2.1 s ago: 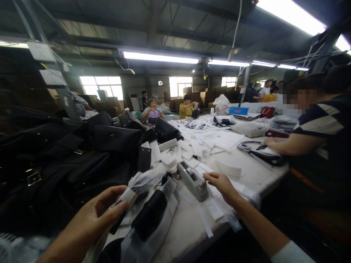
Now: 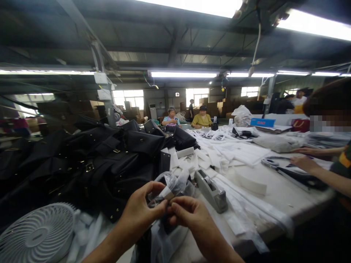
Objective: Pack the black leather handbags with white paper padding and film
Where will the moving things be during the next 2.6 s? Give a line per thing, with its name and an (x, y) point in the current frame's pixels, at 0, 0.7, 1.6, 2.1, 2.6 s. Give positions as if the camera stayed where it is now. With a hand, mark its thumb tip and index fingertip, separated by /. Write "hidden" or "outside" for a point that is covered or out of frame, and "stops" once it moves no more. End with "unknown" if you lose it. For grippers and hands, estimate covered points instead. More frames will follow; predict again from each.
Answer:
black handbag wrapped in white padding: (165, 230) (170, 227) (171, 222) (171, 224) (172, 226)
right hand: (171, 204)/(166, 204) (174, 203)/(169, 205) (168, 197)/(167, 190) stops

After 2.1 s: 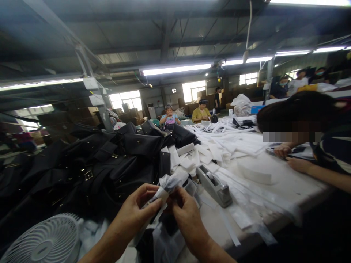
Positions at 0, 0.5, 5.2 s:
black handbag wrapped in white padding: (169, 228) (169, 231) (181, 215)
left hand: (163, 199)/(161, 193) (166, 201)/(165, 194) outside

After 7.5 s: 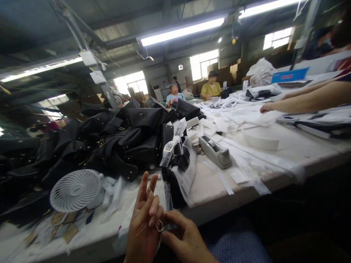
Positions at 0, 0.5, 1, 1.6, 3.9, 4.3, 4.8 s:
brown hang tag with string: (163, 232) (165, 229) (174, 220) (180, 219) (186, 210) hidden hidden
left hand: (154, 195)/(146, 177) (144, 193)/(135, 178) (144, 198)/(136, 179) (151, 193)/(142, 176) (184, 205)/(185, 208) (158, 168)/(161, 170) (166, 160)/(168, 164)
right hand: (160, 235)/(156, 219) (169, 233)/(174, 228) (181, 215)/(178, 213) (187, 214)/(184, 217) (188, 207)/(189, 211) (182, 163)/(185, 168) (170, 161)/(171, 163)

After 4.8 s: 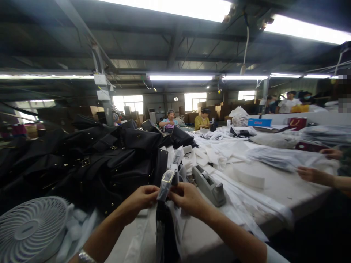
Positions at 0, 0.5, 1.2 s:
left hand: (164, 193)/(164, 197) (142, 195)/(145, 193) (155, 208)/(151, 188)
right hand: (168, 193)/(168, 197) (175, 210)/(169, 202) (172, 214)/(173, 206)

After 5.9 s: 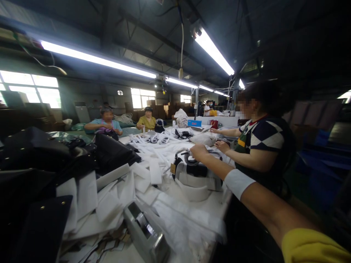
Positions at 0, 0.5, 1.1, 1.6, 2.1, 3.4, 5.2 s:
white padding sheet: (193, 192) (186, 196) outside outside outside outside (97, 207)
right hand: (189, 154)/(190, 149) (188, 194)/(190, 192) outside outside outside unknown

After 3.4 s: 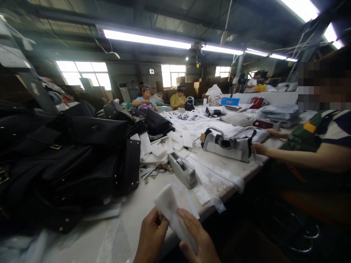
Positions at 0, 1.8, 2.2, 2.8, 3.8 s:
white padding sheet: (174, 216) (154, 149) (157, 152) stops
white padding sheet: (184, 202) (184, 202) (182, 202) (173, 213) (160, 214)
left hand: (171, 216)/(171, 220) (154, 147)/(153, 145) (158, 151)/(155, 148) (175, 201)/(170, 195) (161, 215)/(165, 210)

